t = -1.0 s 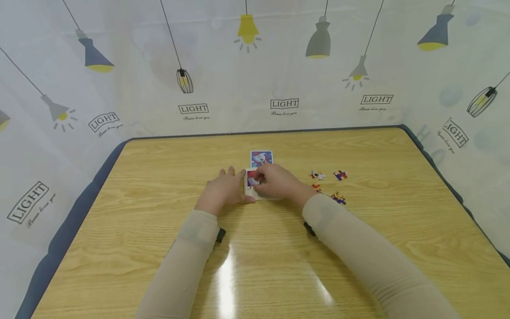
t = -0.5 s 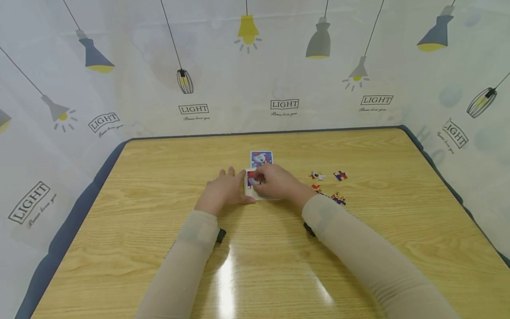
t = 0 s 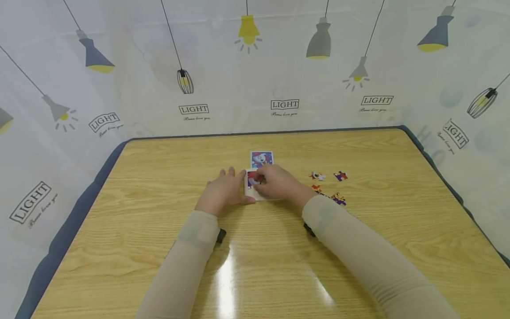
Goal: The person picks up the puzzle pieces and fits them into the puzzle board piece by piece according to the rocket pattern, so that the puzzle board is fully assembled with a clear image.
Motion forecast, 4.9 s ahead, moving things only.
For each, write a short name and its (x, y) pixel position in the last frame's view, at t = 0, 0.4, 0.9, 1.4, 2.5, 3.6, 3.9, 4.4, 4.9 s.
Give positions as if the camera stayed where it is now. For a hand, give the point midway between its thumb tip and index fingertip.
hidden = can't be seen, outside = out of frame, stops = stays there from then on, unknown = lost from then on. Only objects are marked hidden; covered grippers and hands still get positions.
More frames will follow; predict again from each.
right hand: (255, 183) (255, 183) (277, 184) (313, 170) (313, 170) (314, 169) (314, 169) stops

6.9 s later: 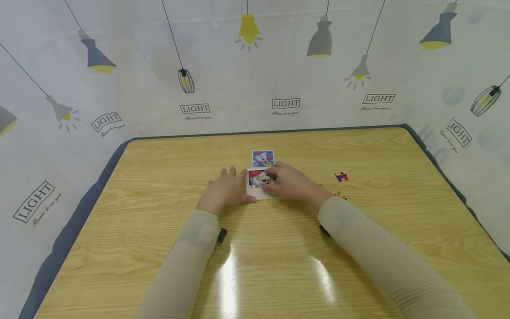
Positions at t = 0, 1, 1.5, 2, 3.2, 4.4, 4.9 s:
right hand: (264, 181) (263, 182) (263, 182) (263, 182) (307, 166) (331, 179) (338, 174)

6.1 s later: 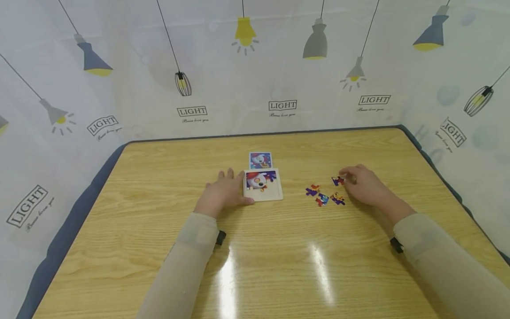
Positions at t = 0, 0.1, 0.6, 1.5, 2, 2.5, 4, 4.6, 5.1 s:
right hand: (337, 177) (336, 177) (335, 178) (331, 178) (311, 181) (306, 182) (312, 200) (322, 188) (332, 197)

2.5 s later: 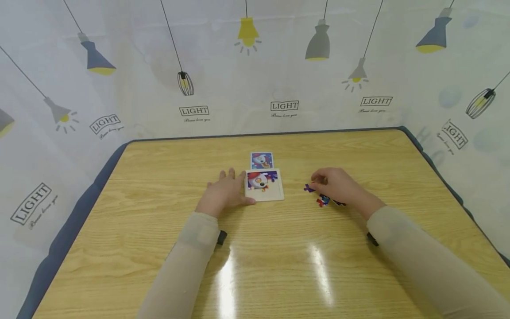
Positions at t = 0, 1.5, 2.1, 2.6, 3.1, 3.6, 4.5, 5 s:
yellow and purple puzzle piece: (339, 203) (339, 203) (339, 203) (339, 197) (338, 195) stops
right hand: (308, 182) (313, 200) (323, 189) (333, 197) (334, 183) (331, 196) (337, 181) (334, 179)

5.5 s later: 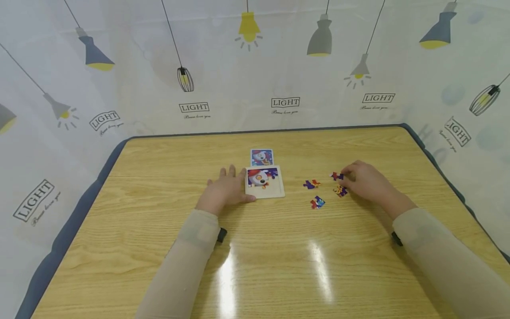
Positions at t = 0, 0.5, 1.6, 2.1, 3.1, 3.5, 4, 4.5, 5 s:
purple and red puzzle piece: (337, 176) (337, 176) (279, 179) (274, 179) stops
right hand: (336, 176) (337, 178) (283, 183) (277, 181) (270, 182) (271, 180) (271, 180) (289, 183) (316, 195)

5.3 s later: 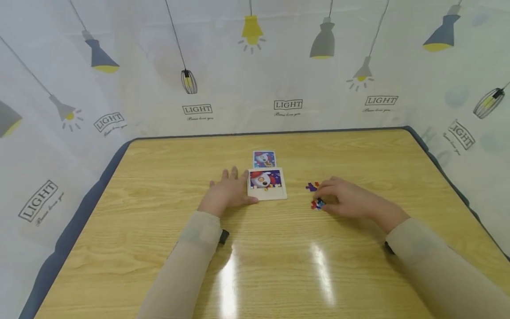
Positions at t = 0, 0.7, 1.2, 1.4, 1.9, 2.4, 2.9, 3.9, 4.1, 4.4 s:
red and light blue puzzle piece: (318, 204) (312, 205) (303, 207) (294, 201) (269, 190) (258, 191) stops
right hand: (314, 201) (309, 205) (301, 206) (292, 202) (269, 193) (260, 192) (258, 192) (261, 188) (269, 187) (284, 188)

